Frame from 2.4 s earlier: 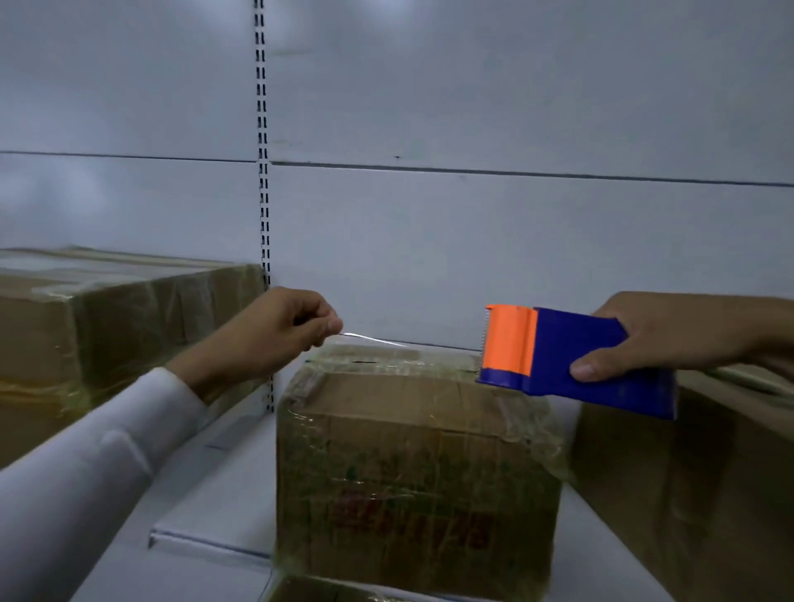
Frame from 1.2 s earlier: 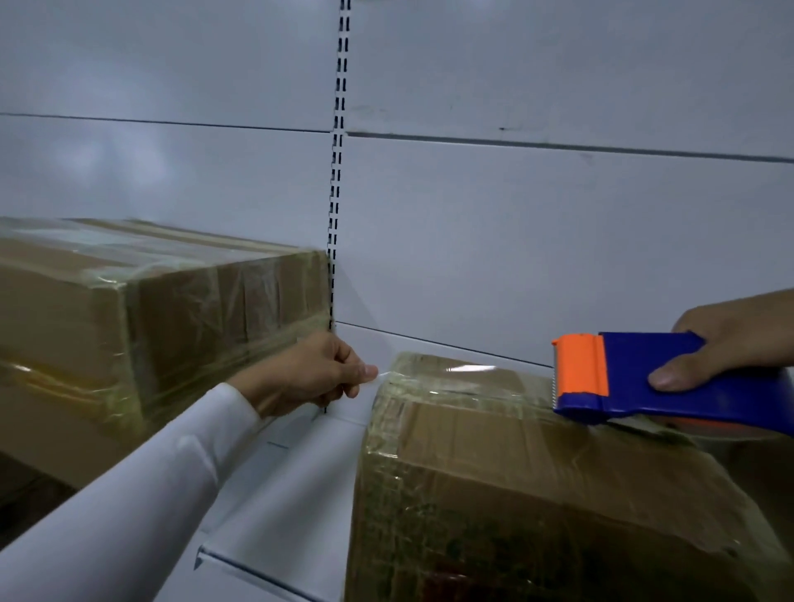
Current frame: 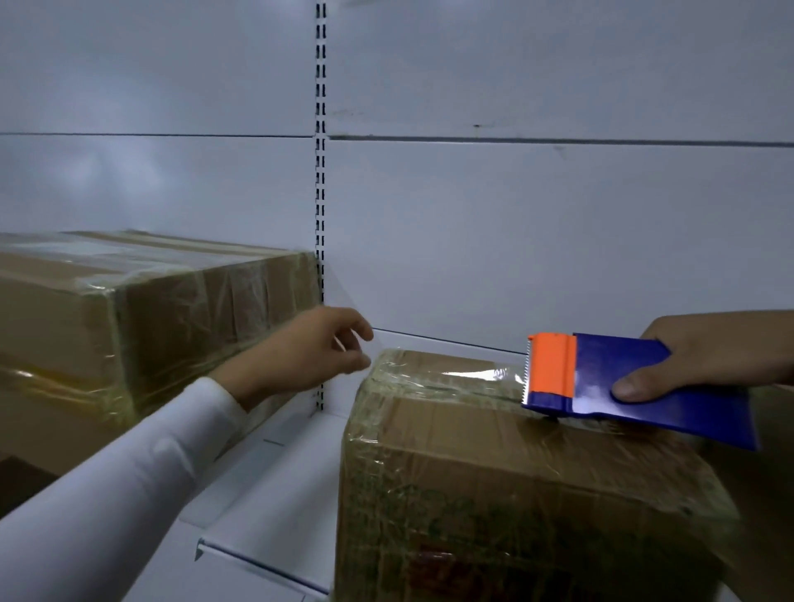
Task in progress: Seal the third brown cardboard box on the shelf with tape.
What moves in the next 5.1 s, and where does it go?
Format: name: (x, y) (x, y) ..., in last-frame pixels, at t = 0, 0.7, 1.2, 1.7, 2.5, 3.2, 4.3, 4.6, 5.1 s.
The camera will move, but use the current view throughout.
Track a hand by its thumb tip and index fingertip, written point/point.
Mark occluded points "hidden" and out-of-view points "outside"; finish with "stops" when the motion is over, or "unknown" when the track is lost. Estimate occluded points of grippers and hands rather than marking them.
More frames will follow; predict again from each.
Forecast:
blue and orange tape dispenser: (627, 382) (608, 382) (492, 366) (645, 413) (722, 460) (696, 509) outside outside outside
brown cardboard box with round holes: (521, 490) (521, 490) (521, 490) (521, 490) (521, 490) (521, 490) (544, 563) (595, 601) (557, 587)
left hand: (370, 358)/(374, 341) (465, 405)/(436, 389) (386, 369)/(396, 345) (383, 382)/(399, 353) (491, 405)/(499, 377) (551, 421)/(516, 433) (617, 526)/(598, 426) (603, 560)/(639, 474) (597, 518)/(593, 455)
right hand: (617, 389)/(623, 401) (600, 387)/(607, 403) (472, 370)/(503, 384) (640, 418)/(652, 444) (731, 473)/(712, 479) (643, 501)/(719, 514) outside outside outside

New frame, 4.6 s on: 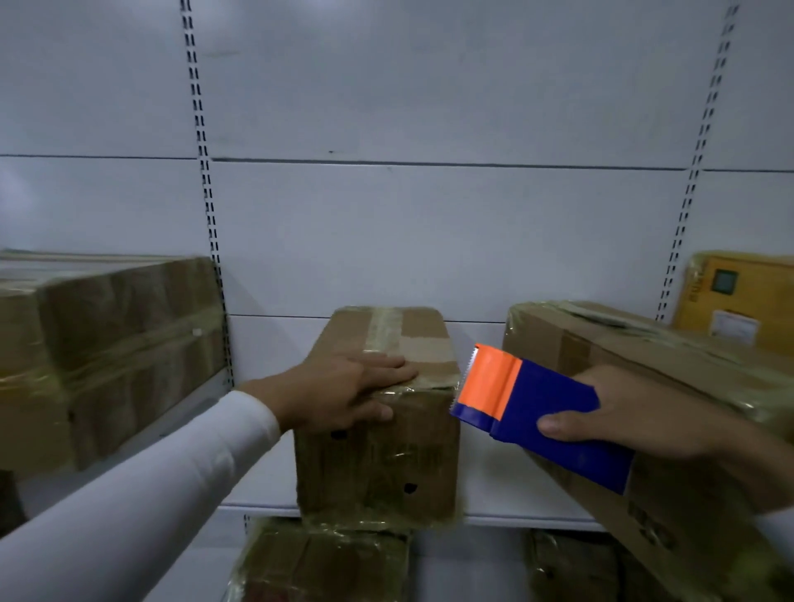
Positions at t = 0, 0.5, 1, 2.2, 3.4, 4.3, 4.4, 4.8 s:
blue and orange tape dispenser: (541, 412) (504, 435) (480, 427) (439, 383) (426, 375) (461, 373) (481, 377) (455, 390)
brown cardboard box with round holes: (378, 416) (355, 416) (338, 416) (313, 400) stops
left hand: (394, 405)/(417, 360) (392, 385)/(395, 356) (366, 383)/(375, 356) (260, 364)/(262, 379) (309, 377)/(310, 367) (302, 386)/(326, 357) (298, 389)/(322, 361) (371, 384)/(381, 325)
right hand: (536, 410)/(544, 427) (495, 441)/(509, 448) (475, 438)/(487, 441) (427, 390)/(464, 393) (406, 374)/(454, 380) (445, 378)/(488, 383) (461, 383)/(507, 388) (443, 399)/(459, 404)

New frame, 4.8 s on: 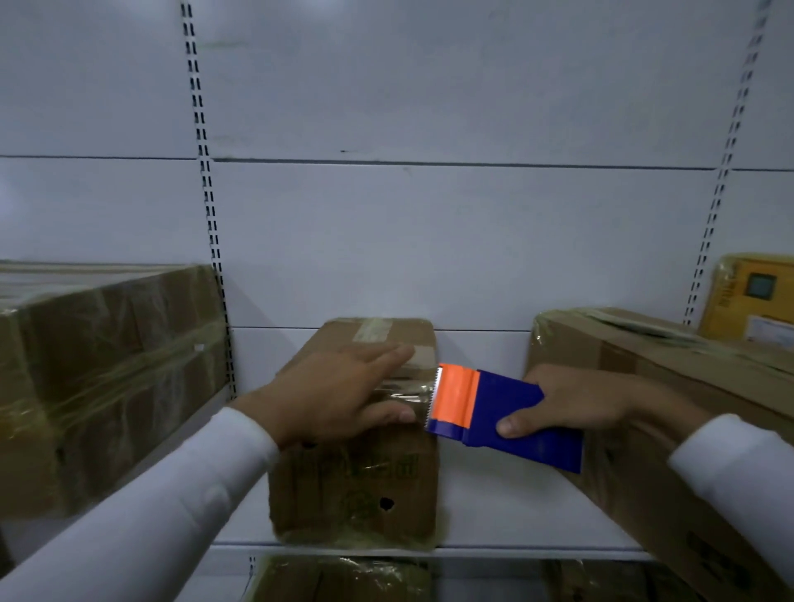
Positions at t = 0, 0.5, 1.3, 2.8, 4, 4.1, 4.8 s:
blue and orange tape dispenser: (504, 413) (548, 419) (543, 413) (582, 422) (511, 492) (507, 490) (535, 398)
brown cardboard box with round holes: (360, 431) (360, 431) (353, 435) (369, 432) (419, 439) stops
left hand: (411, 409)/(413, 341) (409, 408)/(419, 365) (456, 404)/(423, 381) (441, 418)/(430, 382) (411, 448)/(440, 440) (408, 454)/(431, 461) (309, 393)/(321, 407)
right hand: (495, 426)/(506, 428) (545, 423)/(557, 432) (519, 417)/(587, 427) (582, 429)/(602, 447) (519, 511)/(527, 502) (515, 511)/(523, 502) (532, 409)/(548, 405)

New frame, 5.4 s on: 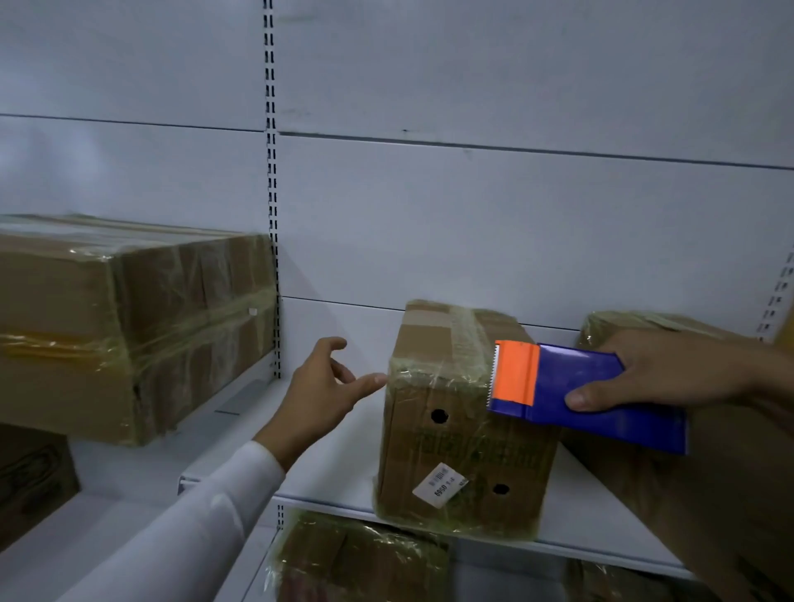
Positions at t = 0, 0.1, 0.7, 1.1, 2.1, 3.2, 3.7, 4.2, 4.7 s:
blue and orange tape dispenser: (579, 392) (578, 393) (575, 393) (589, 398) (534, 406) (593, 457) (547, 414) (678, 373) hidden
left hand: (383, 370)/(351, 343) (384, 366)/(373, 350) (446, 378)/(448, 342) (420, 378)/(436, 351) (452, 382)/(460, 349) (465, 405)/(461, 371) (482, 390)/(453, 382) (587, 451)/(577, 356) unknown
right hand: (566, 395)/(593, 399) (567, 396)/(593, 401) (561, 395)/(595, 403) (588, 403)/(606, 410) (533, 413)/(536, 421) (557, 454)/(617, 450) (528, 410)/(580, 427) (647, 370)/(744, 416) unknown

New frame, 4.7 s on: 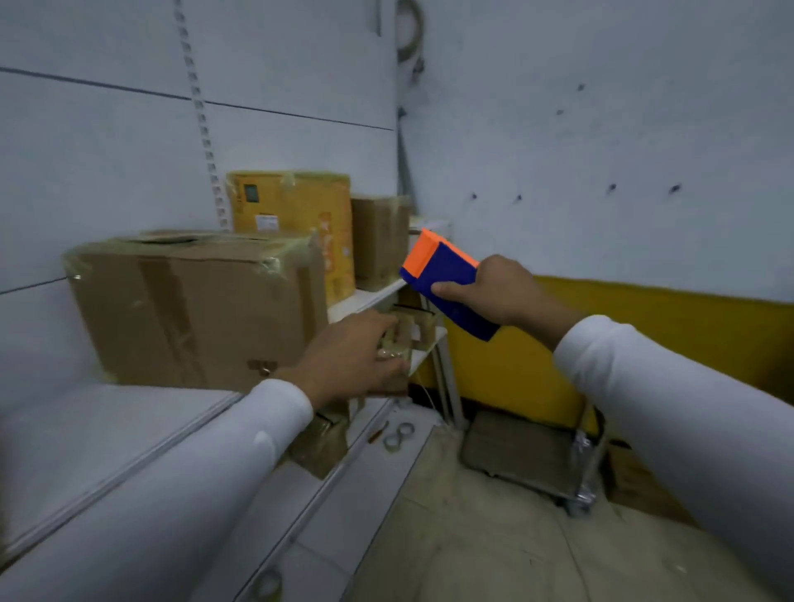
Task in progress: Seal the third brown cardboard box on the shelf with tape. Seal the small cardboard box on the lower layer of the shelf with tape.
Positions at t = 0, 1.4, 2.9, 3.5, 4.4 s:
blue and orange tape dispenser: (449, 281) (532, 296) (468, 309) (462, 305) (470, 306)
small brown cardboard box: (417, 325) (417, 325) (417, 325) (413, 315) (436, 312)
left hand: (413, 355)/(400, 312) (511, 311)/(501, 303) (452, 308)/(443, 309) (439, 310)/(418, 310) (426, 324)/(431, 308)
right hand: (431, 282)/(478, 298) (527, 296)/(544, 306) (466, 311)/(479, 311) (460, 307)/(466, 309) (471, 306)/(474, 312)

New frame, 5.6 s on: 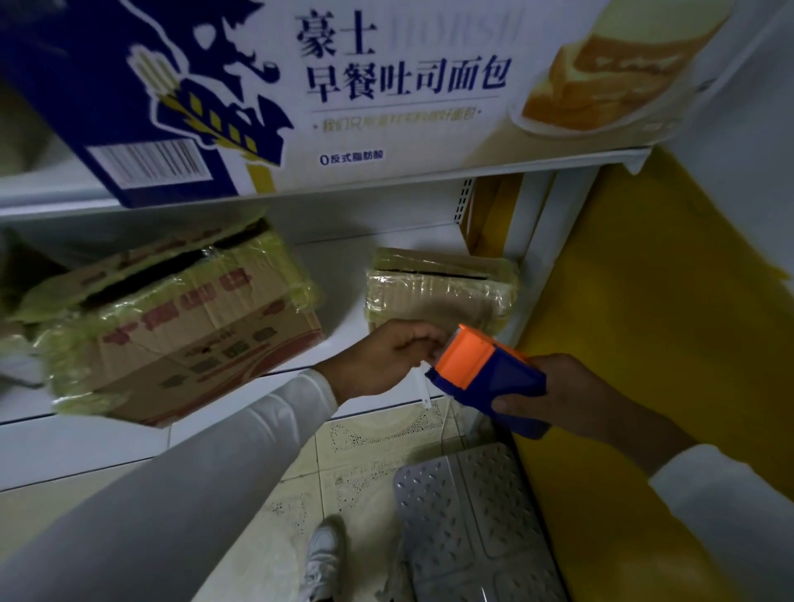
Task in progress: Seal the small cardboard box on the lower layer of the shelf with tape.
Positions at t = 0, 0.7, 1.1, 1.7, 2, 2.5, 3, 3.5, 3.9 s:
blue and orange tape dispenser: (491, 379) (488, 324) (553, 282) (521, 284) (519, 289) (518, 297) (520, 308) (543, 340) (543, 340)
left hand: (429, 345)/(450, 345) (415, 302)/(428, 311) (368, 261)/(381, 267) (361, 276)/(363, 288) (368, 275)/(345, 263) (381, 279)/(374, 253) (434, 275)/(436, 247) (436, 284)/(452, 247) (469, 288)/(478, 262)
right hand: (489, 403)/(491, 385) (485, 338)/(495, 345) (542, 289)/(574, 302) (509, 289)/(539, 293) (506, 295)/(529, 302) (508, 304)/(521, 312) (511, 310)/(519, 324) (532, 343)/(553, 360) (531, 338)/(548, 355)

